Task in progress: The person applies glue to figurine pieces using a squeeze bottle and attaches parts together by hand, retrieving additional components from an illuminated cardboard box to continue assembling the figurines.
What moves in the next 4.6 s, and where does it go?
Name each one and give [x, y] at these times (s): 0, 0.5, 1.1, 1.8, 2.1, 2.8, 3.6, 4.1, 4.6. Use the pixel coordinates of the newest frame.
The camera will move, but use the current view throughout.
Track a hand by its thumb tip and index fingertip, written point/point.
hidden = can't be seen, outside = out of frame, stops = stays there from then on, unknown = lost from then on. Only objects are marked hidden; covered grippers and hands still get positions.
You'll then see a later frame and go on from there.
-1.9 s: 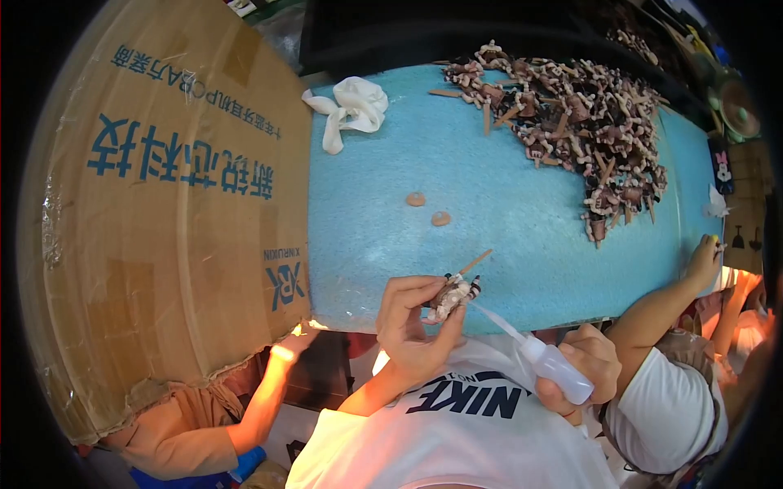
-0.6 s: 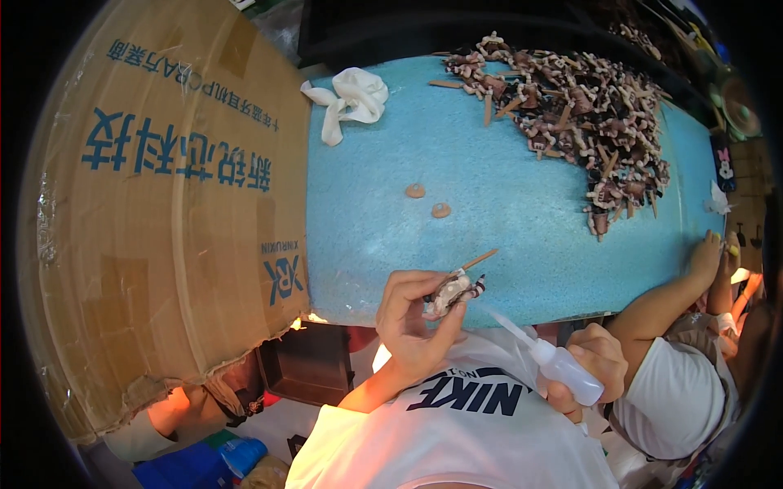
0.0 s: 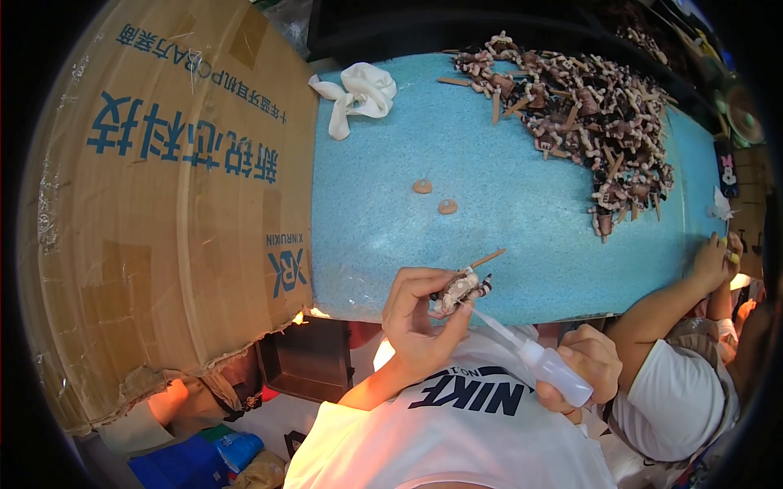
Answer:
translucent glue squeeze bottle: [555, 373] [563, 370] [559, 370] [551, 362] [568, 355] [527, 195] stops
brown and cream figurine with sword: [458, 292] [459, 294] [460, 292] [455, 289] [455, 289] [390, 273] [417, 262] [438, 266] [444, 279]
small tan oval piece: [448, 207] [448, 207] [448, 207] [448, 207] [448, 207] [448, 207] [466, 204] [469, 287] [455, 290]
left hand: [464, 305]/[448, 281] [466, 306]/[453, 282] [467, 304]/[452, 282] [463, 303]/[448, 280] [463, 303]/[448, 280] [399, 285]/[390, 270] [421, 283]/[419, 255] [439, 285]/[418, 258] [436, 291]/[423, 268]
right hand: [519, 389]/[563, 355] [526, 388]/[570, 355] [524, 385]/[567, 352] [515, 382]/[558, 348] [527, 376]/[570, 339] [518, 211]/[528, 191] [475, 213]/[469, 201] [480, 287]/[473, 267] [469, 289]/[466, 271]

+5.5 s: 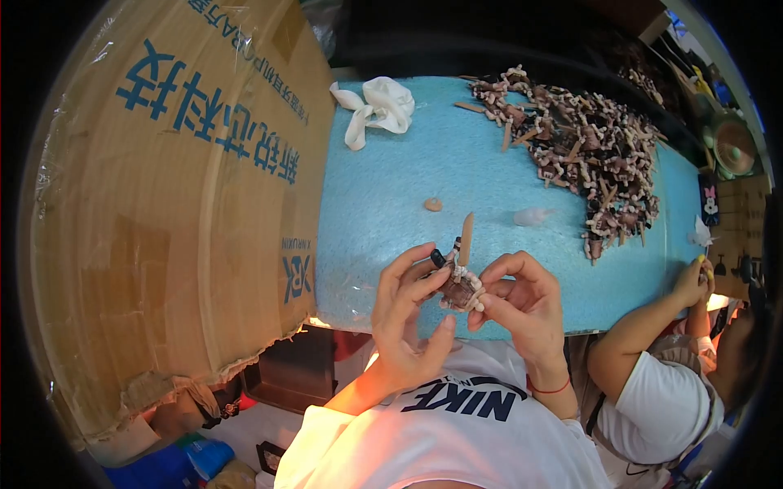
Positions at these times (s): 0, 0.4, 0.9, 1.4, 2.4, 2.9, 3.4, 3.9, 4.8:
brown and cream figurine with sword: [459, 289] [464, 295] [481, 311] [483, 309] [481, 306] [483, 304] [475, 296] [482, 292] [486, 315]
left hand: [447, 315]/[443, 269] [460, 318]/[455, 278] [477, 330]/[482, 291] [479, 332]/[482, 293] [478, 325]/[485, 288] [473, 326]/[487, 287] [470, 316]/[475, 276] [435, 286]/[490, 274] [487, 343]/[488, 283]
right hand: [481, 301]/[487, 283] [487, 310]/[492, 292] [502, 318]/[501, 292] [505, 321]/[499, 292] [503, 319]/[494, 278] [503, 317]/[492, 276] [496, 309]/[487, 268] [497, 312]/[510, 276] [510, 339]/[537, 273]

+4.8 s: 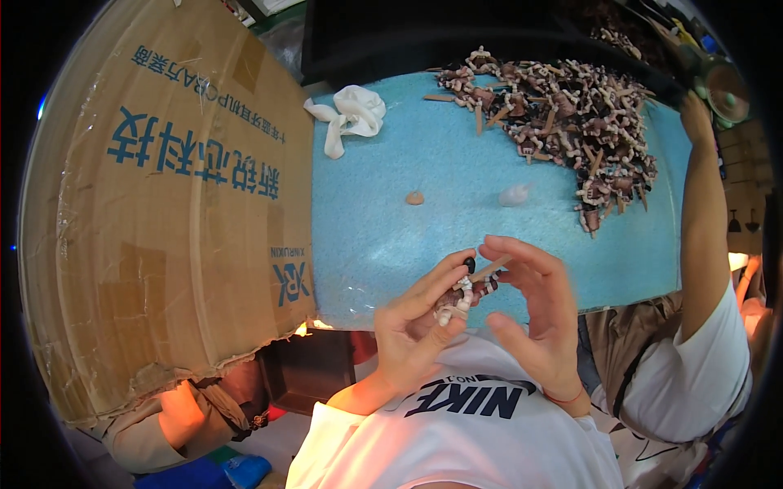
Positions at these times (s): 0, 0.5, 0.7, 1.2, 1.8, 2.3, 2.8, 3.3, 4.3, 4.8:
brown and cream figurine with sword: [460, 297] [464, 305] [470, 303] [480, 290] [494, 276] [480, 270] [475, 279] [478, 282] [471, 294] [467, 287]
left hand: [463, 325]/[461, 265] [478, 327]/[467, 275] [479, 326]/[472, 275] [484, 318]/[486, 266] [489, 309]/[498, 249] [480, 299]/[478, 243] [423, 269]/[488, 256] [424, 257]/[491, 254] [483, 316]/[484, 259] [476, 312]/[473, 255]
right hand: [489, 319]/[506, 248] [479, 323]/[486, 247] [488, 319]/[503, 241] [495, 310]/[521, 220] [506, 296]/[548, 193] [497, 292]/[530, 191] [497, 306]/[517, 245] [496, 307]/[513, 258] [487, 316]/[519, 209] [485, 298]/[506, 204]

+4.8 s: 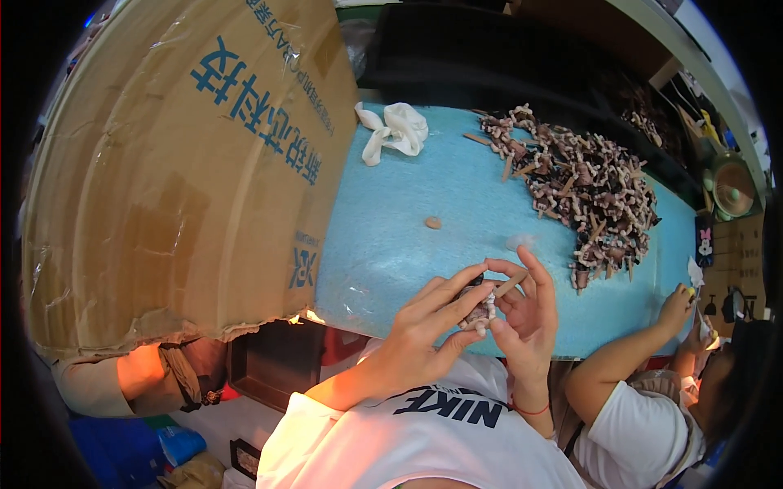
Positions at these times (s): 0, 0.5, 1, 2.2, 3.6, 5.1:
brown and cream figurine with sword: [477, 309] [443, 284] [381, 241] [373, 197] stops
left hand: [476, 334]/[488, 284] [409, 260]/[463, 268] [392, 246]/[392, 234] [422, 302]/[427, 285] [246, 245]/[241, 232] [461, 241]/[469, 232]
right hand: [488, 323]/[523, 248] [499, 309]/[527, 252] [487, 305]/[493, 267] [475, 302]/[474, 297] [468, 286]/[466, 282] [486, 296]/[485, 288]

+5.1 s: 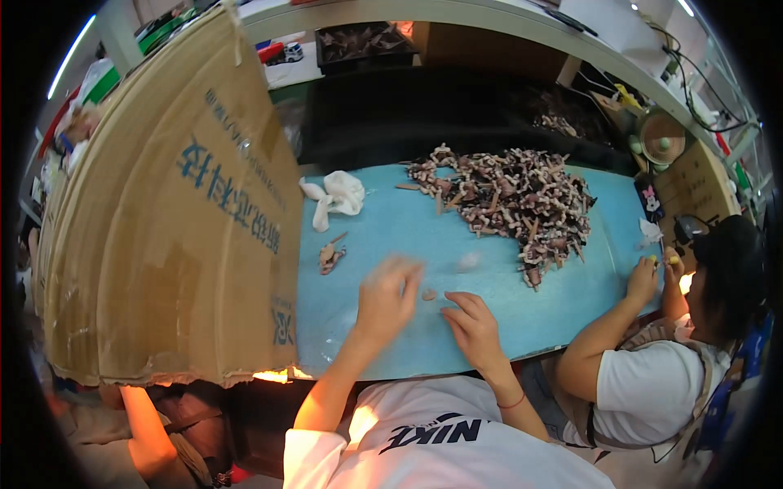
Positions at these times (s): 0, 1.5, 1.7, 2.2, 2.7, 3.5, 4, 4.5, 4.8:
translucent glue squeeze bottle: [467, 262] [466, 264] [480, 269] [510, 293] [509, 296] [502, 343] [499, 347] stops
brown and cream figurine with sword: hidden [396, 226] [401, 250] [414, 292] [417, 312] [408, 329] stops
left hand: [413, 274]/[418, 265] [403, 235]/[402, 221] [383, 241]/[400, 240] [393, 295]/[409, 285] [395, 319]/[410, 312] [418, 339]/[392, 324] stops
right hand: [451, 318]/[448, 311] [464, 279]/[471, 254] [467, 278]/[475, 265] [508, 295]/[505, 290] [521, 300]/[505, 295] [488, 362]/[508, 333] [483, 369]/[504, 336] [481, 378]/[502, 342] [481, 379]/[502, 342]

